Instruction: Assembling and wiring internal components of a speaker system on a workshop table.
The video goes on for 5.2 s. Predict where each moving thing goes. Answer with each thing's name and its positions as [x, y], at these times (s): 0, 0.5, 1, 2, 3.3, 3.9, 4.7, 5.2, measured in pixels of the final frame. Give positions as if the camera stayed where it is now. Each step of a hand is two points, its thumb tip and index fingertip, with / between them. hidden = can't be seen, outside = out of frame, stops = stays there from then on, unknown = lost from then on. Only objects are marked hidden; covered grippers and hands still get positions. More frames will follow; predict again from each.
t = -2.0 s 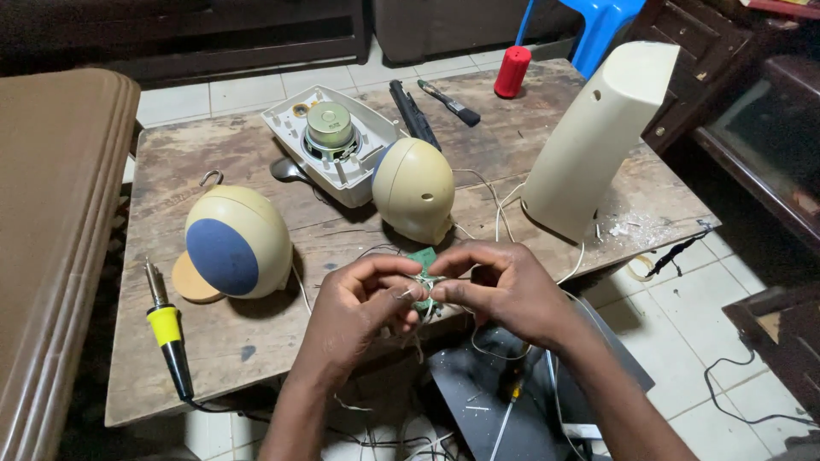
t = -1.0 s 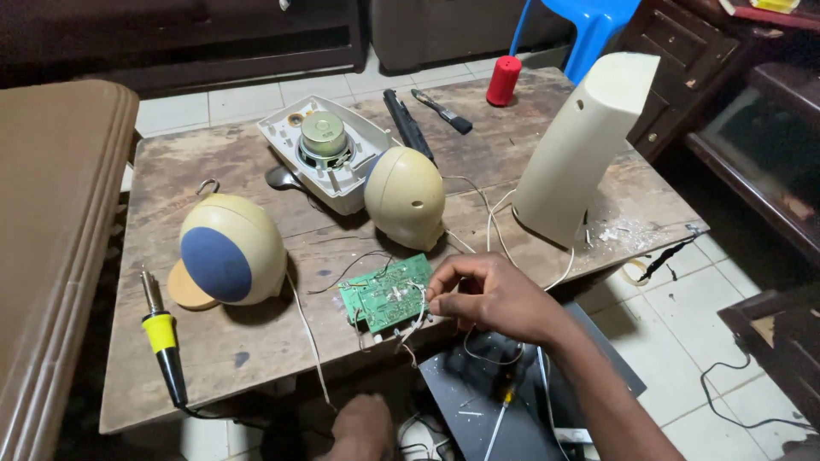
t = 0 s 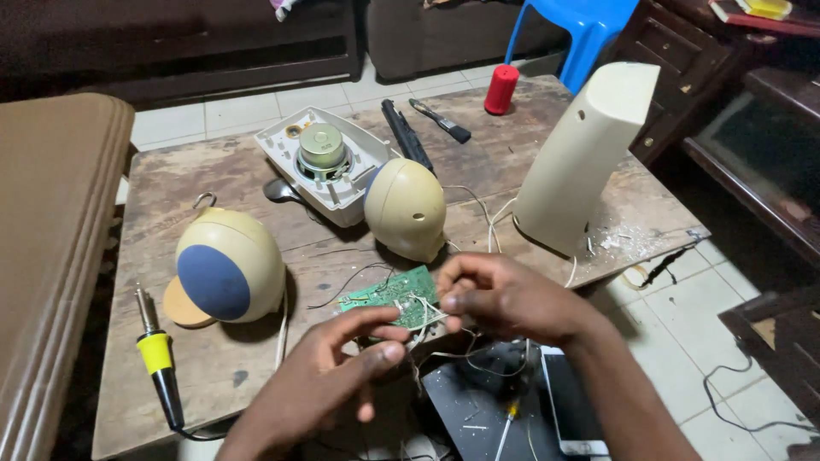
thin white two-strand wire: [436, 318] [481, 282] [445, 348] [457, 315] [448, 348] [486, 343] [475, 328] [464, 311]
white speaker cable: [282, 339] [288, 381] [314, 347] stops
left hand: [401, 351]/[406, 322] [302, 325]/[293, 343] [426, 351]/[421, 348] [323, 354]/[326, 387] [450, 370]/[452, 369] [419, 430]/[381, 449] [429, 384]/[412, 422] [477, 310]/[472, 286]
right hand: [443, 302]/[445, 299] [535, 276]/[536, 272] [466, 341]/[465, 334] [524, 300]/[521, 294] [463, 340]/[461, 332] [522, 304]/[522, 299] [511, 306]/[511, 300] [471, 295]/[465, 288]

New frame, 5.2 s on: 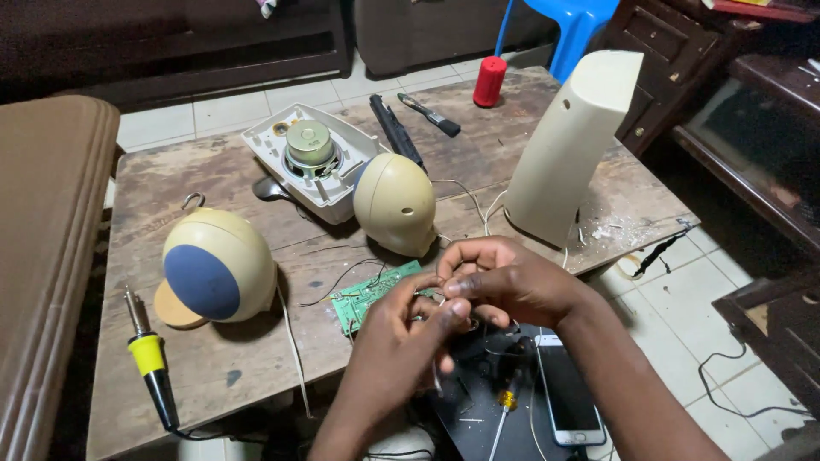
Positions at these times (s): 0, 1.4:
thin white two-strand wire: [446, 303] [418, 276]
left hand: [457, 303]/[453, 278] [418, 277]/[414, 296]
right hand: [452, 287]/[447, 281] [419, 277]/[426, 277]

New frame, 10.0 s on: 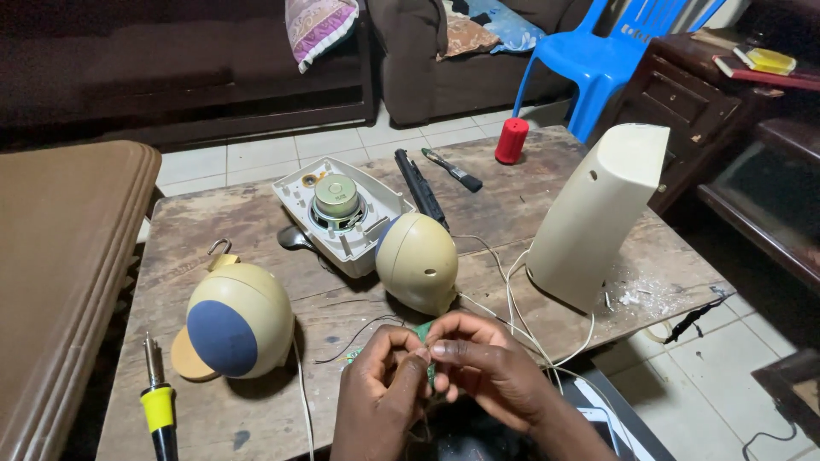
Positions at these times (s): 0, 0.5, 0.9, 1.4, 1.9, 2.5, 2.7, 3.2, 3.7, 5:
left hand: [423, 352]/[425, 361] [408, 354]/[411, 362] [401, 354]/[401, 364] [403, 357]/[405, 365] [405, 357]/[407, 367] [405, 354]/[407, 364] [403, 354]/[407, 364] [401, 353]/[402, 364] [402, 353]/[406, 363] [408, 347]/[410, 353]
right hand: [431, 352]/[429, 342] [439, 354]/[442, 354] [442, 374]/[438, 374] [434, 371]/[436, 372] [438, 371]/[438, 371] [434, 369]/[431, 365] [430, 364]/[433, 368] [433, 341]/[430, 345] [414, 371]/[421, 374] [432, 354]/[432, 360]

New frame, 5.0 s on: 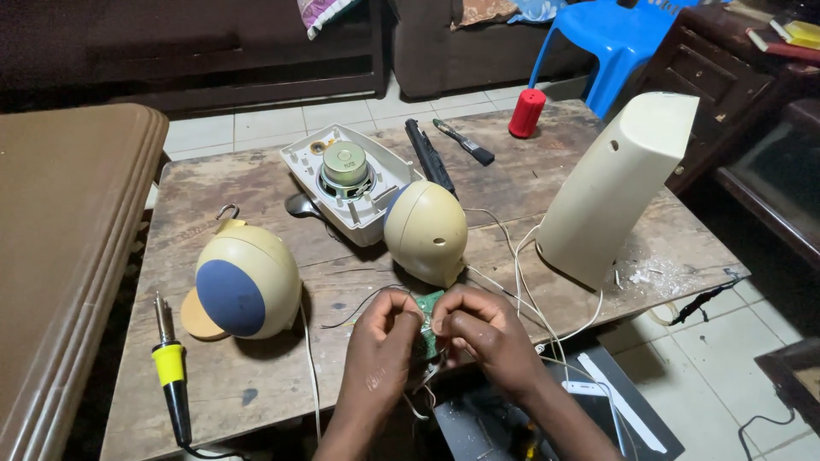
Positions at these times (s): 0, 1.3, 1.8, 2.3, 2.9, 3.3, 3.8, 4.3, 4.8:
right hand: [439, 323]/[438, 329] [464, 314]/[440, 306] [436, 324]/[438, 315] [434, 326]/[433, 319] [434, 336]/[432, 330] [433, 337]/[433, 330] [442, 312]/[441, 307] [473, 313]/[444, 292] [440, 321]/[428, 303]

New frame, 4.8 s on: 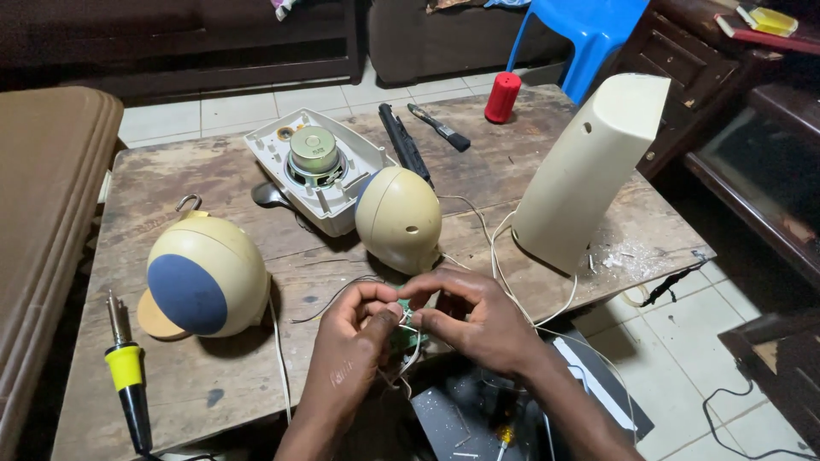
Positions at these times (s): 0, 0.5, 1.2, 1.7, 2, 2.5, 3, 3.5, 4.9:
thin white two-strand wire: [409, 323] [416, 320] [417, 300] [394, 305] [393, 308] [416, 322] [526, 324] [529, 322] [542, 325]
white smartphone: hidden hidden hidden hidden hidden hidden [575, 423] [563, 418] [543, 398]
left hand: [396, 309]/[397, 303] [416, 316]/[411, 309] [405, 308]/[416, 309] [380, 302]/[382, 300] [371, 296]/[372, 296] [371, 294]/[382, 300] outside outside [573, 453]/[538, 377]
right hand: [411, 315]/[400, 296] [416, 308]/[412, 306] [429, 287]/[432, 287] [414, 321]/[401, 318] [416, 311]/[406, 309] [434, 325]/[436, 331] [531, 324]/[551, 343] [530, 320]/[560, 341] [551, 316]/[555, 324]

